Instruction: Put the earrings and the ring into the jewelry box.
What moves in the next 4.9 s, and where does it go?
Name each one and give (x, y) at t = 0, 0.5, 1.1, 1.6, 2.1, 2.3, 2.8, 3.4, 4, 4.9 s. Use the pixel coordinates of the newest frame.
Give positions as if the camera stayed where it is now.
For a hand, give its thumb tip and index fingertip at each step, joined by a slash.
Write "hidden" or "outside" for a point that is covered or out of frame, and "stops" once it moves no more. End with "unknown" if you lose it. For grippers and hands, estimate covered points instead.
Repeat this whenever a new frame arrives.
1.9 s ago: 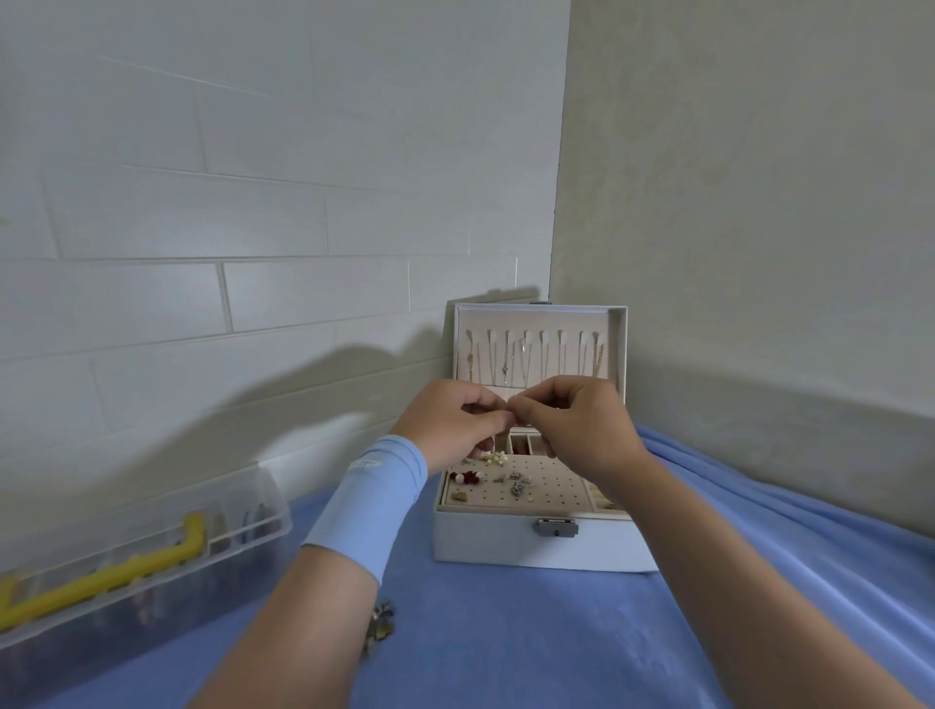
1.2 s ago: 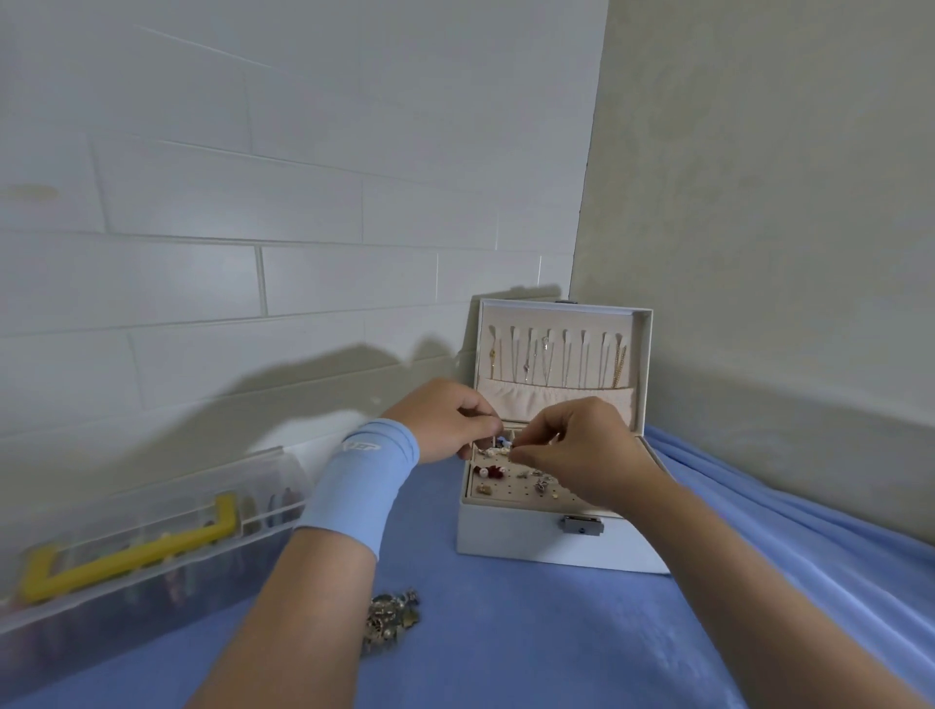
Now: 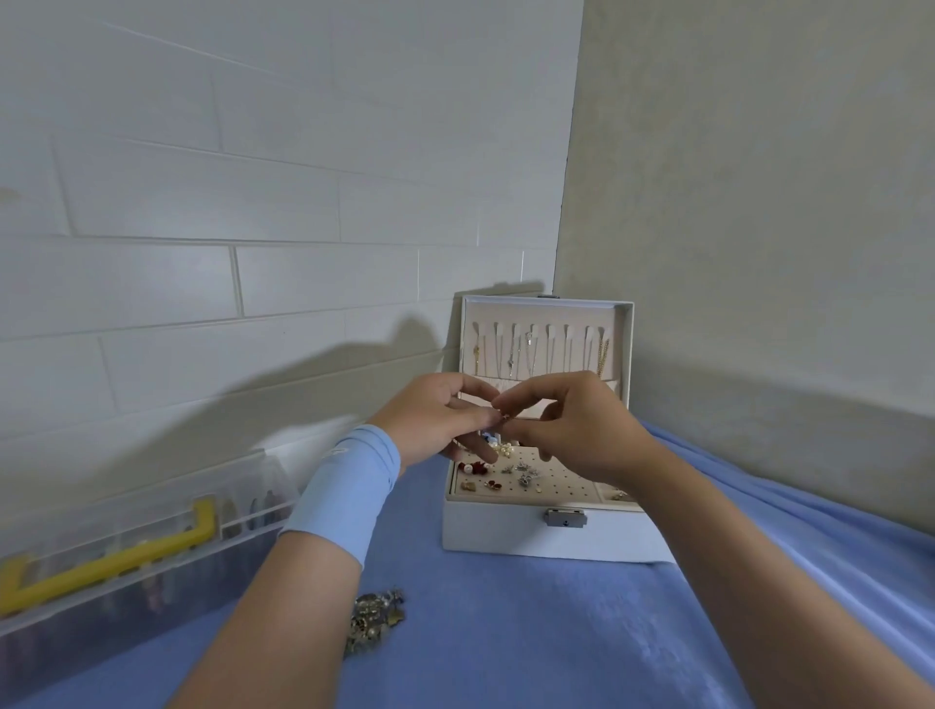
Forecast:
small silver stud earring: (500, 417) (514, 396) (529, 406) (545, 460) (547, 466) stops
silver crystal earring: hidden hidden hidden hidden hidden hidden hidden hidden (402, 528) (524, 408)
left hand: (496, 414)/(503, 402) (507, 393)/(522, 392) (518, 406)/(535, 416) (532, 460)/(543, 466) (532, 453)/(541, 454) (514, 442)/(523, 439) (374, 556)/(384, 557) (367, 581)/(379, 567) (397, 520)/(404, 523) (507, 402)/(542, 407)
right hand: (498, 425)/(494, 410) (519, 404)/(515, 390) (532, 402)/(530, 404) (554, 453)/(546, 457) (551, 453)/(549, 464) (539, 433)/(537, 445) (413, 551)/(393, 555) (424, 555)/(401, 554) (429, 528)/(412, 545) (550, 409)/(549, 390)

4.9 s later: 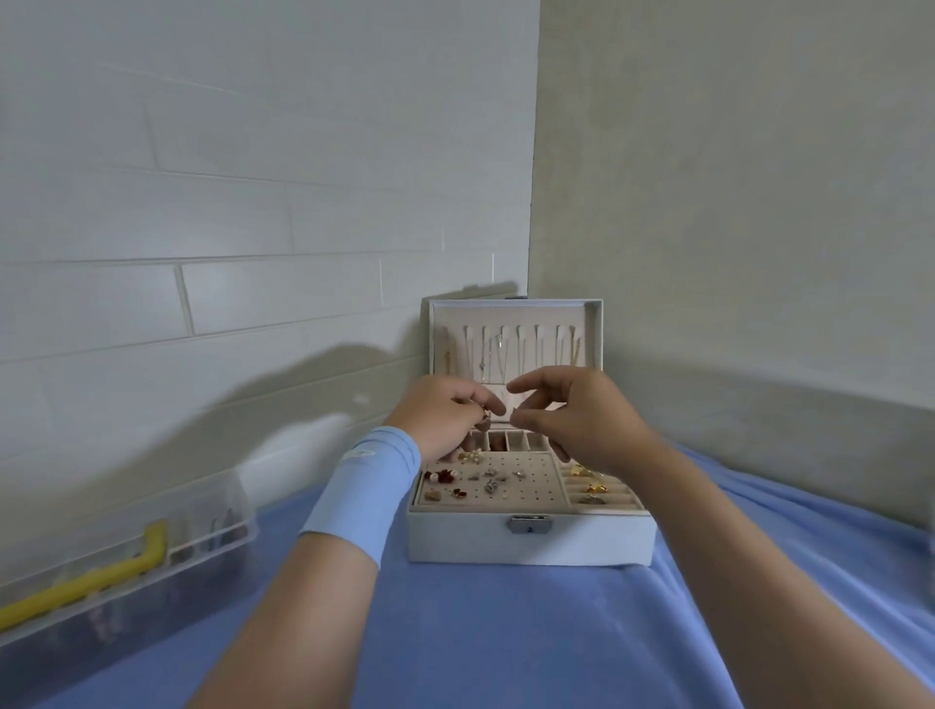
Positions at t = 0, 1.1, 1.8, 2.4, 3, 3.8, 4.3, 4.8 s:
silver crystal earring: (486, 414) (502, 425) (498, 484) stops
thin ring: hidden hidden hidden (501, 423) (535, 409) (578, 446) (580, 453) (574, 457)
left hand: (470, 408)/(505, 412) (509, 429)/(508, 435) (488, 419)/(490, 423) (517, 405)/(514, 404) (529, 399)/(532, 398) (572, 450)/(569, 440) (577, 457)/(577, 440) (572, 457)/(567, 438)
right hand: (513, 414)/(510, 395) (505, 423)/(503, 423) (500, 481)/(500, 480) (509, 421)/(509, 410) (540, 424)/(540, 405) (580, 447)/(579, 447) (593, 446)/(576, 449) (589, 444)/(572, 449)

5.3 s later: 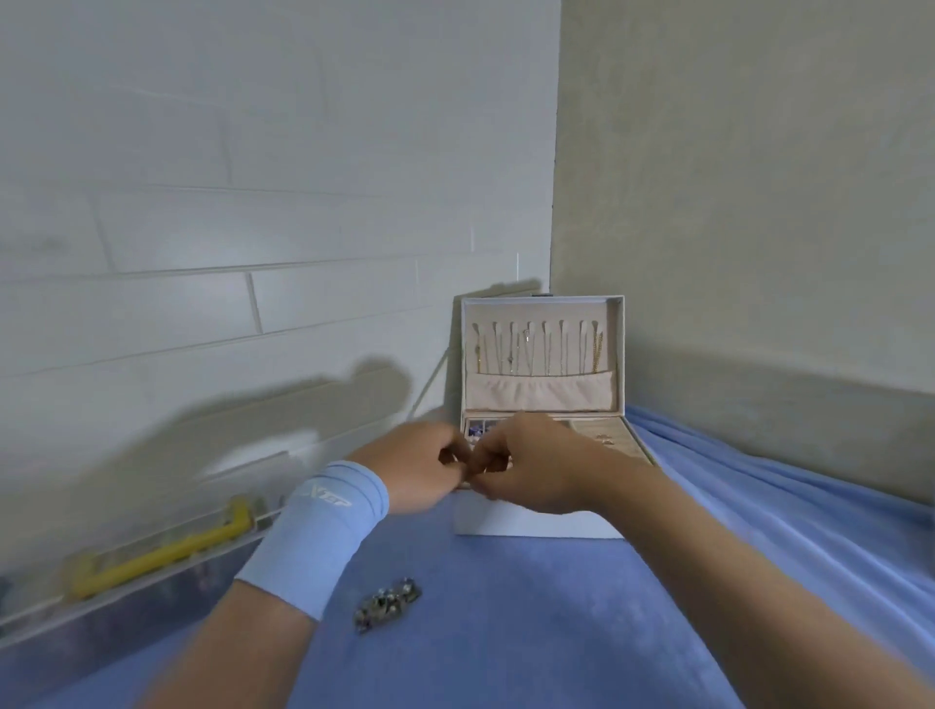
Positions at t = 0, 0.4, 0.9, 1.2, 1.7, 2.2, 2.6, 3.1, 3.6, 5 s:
small gold earring: hidden hidden hidden (399, 595) (430, 485) (468, 423) (478, 461) (478, 468) (487, 470) (487, 470)
left hand: (460, 464)/(474, 474) (404, 594)/(391, 583) (407, 585)/(409, 570) (396, 594)/(399, 583) (431, 485)/(429, 492) (465, 417)/(465, 437) (476, 464)/(471, 468) (467, 462)/(471, 467) (469, 460)/(467, 465) (391, 528)/(403, 535)
right hand: (473, 477)/(477, 486) (416, 595)/(398, 576) (429, 561)/(420, 562) (401, 598)/(402, 587) (430, 471)/(440, 514) (473, 422)/(460, 418) (484, 455)/(487, 458) (488, 461)/(475, 468) (501, 444)/(480, 462) (433, 546)/(422, 543)

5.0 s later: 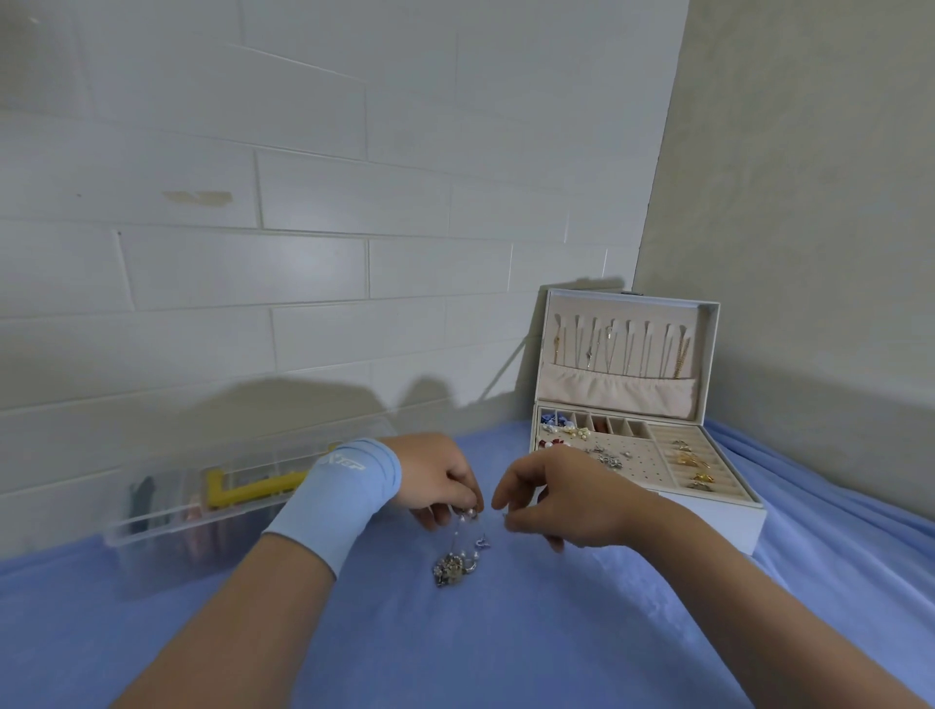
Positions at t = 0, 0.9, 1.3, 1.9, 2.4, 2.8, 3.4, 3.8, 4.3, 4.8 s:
small sparkly stud earring: (467, 513) (506, 466) (580, 415) (615, 403) (614, 399) (639, 418) (640, 448) (640, 454) stops
left hand: (471, 495)/(480, 505) (505, 454)/(501, 460) (558, 420)/(572, 427) (604, 399)/(608, 408) (608, 401)/(612, 410) (596, 387)/(601, 407) (594, 399)/(616, 402) (603, 403)/(617, 407) (611, 372)/(620, 379) (592, 418)/(594, 411)
right hand: (512, 519)/(501, 514) (531, 481)/(523, 483) (588, 414)/(582, 406) (620, 415)/(616, 395) (615, 406)/(616, 394) (635, 418)/(642, 421) (643, 443)/(643, 447) (639, 443)/(637, 449) (621, 392)/(622, 391) (620, 419)/(609, 417)

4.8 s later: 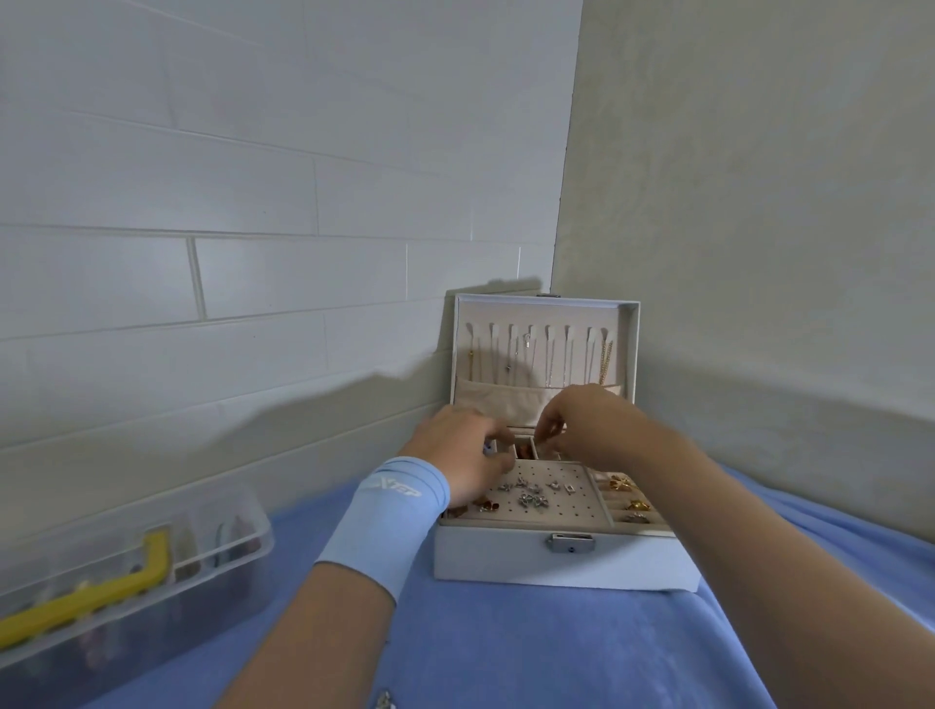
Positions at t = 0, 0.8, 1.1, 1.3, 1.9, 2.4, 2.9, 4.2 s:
pearl earring: (385, 706) (385, 706) (381, 707) (390, 656) (429, 591) (460, 506) (540, 417) (522, 421)
left hand: (512, 446)/(515, 435) (365, 572)/(384, 577) (360, 644)/(356, 641) (368, 663)/(354, 655) (392, 591)/(389, 611) (415, 488)/(426, 500) (528, 422)/(546, 426) (515, 424)/(520, 416)
right hand: (545, 441)/(533, 439) (411, 596)/(396, 587) outside/(365, 694) (395, 663)/(389, 659) (438, 583)/(406, 591) (469, 525)/(455, 510) (545, 411)/(546, 417) (531, 420)/(520, 413)

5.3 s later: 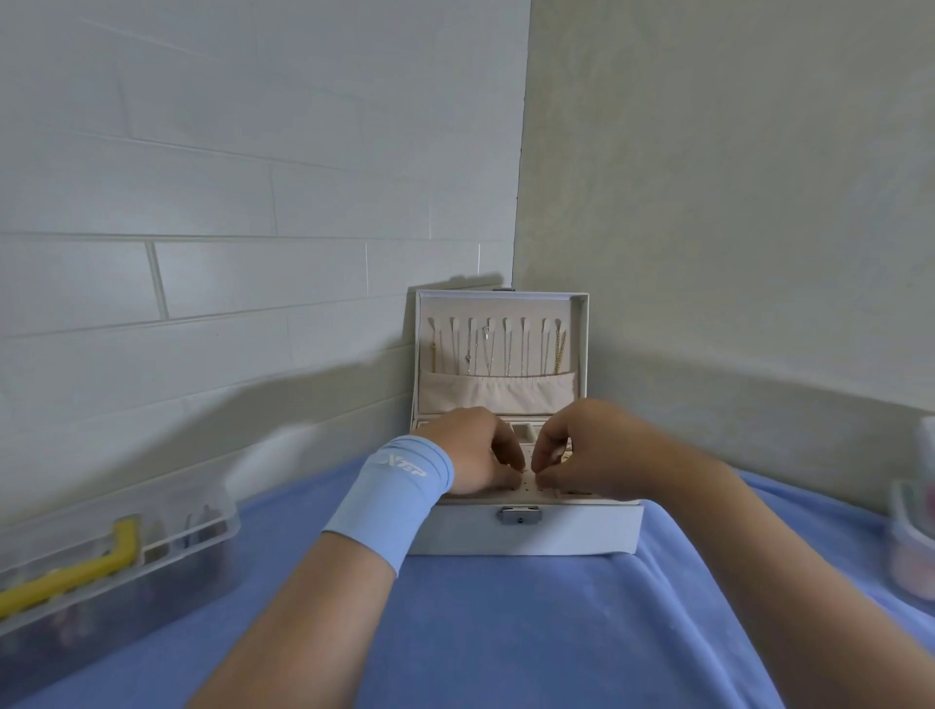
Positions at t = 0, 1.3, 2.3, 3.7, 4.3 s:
silver dangling earring: (342, 609) (342, 609) (369, 572) (496, 378) (487, 389)
left hand: (522, 474)/(526, 467) (349, 541)/(357, 536) (367, 523)/(370, 540) (495, 389)/(493, 368) (478, 379)/(490, 384)
right hand: (539, 476)/(532, 473) (398, 525)/(377, 526) (390, 543)/(385, 552) (499, 372)/(508, 393) (496, 377)/(504, 397)

